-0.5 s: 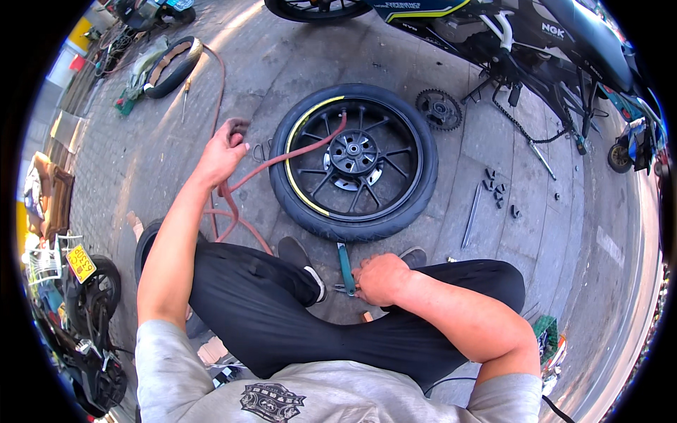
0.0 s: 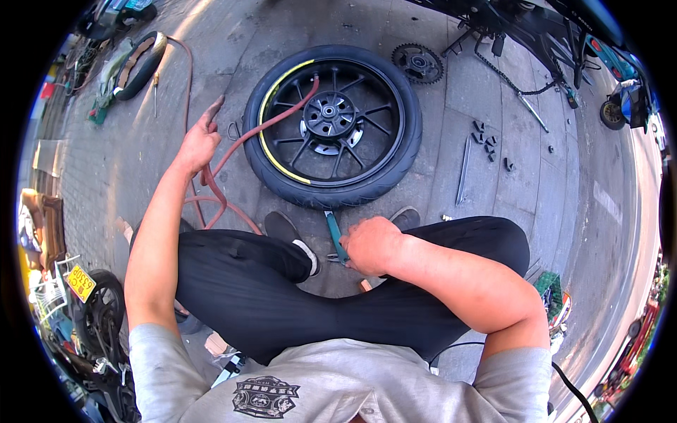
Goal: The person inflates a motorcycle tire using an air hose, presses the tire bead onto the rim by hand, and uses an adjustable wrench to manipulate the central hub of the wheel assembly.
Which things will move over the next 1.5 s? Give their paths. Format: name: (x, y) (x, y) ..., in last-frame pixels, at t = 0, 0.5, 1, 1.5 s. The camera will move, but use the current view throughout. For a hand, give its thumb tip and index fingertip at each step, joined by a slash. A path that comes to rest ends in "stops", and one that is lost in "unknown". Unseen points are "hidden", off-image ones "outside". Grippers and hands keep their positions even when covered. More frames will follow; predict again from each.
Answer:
right hand: (350, 266)/(352, 245) (345, 263)/(346, 241) (280, 207)/(279, 167) (260, 178)/(265, 143)

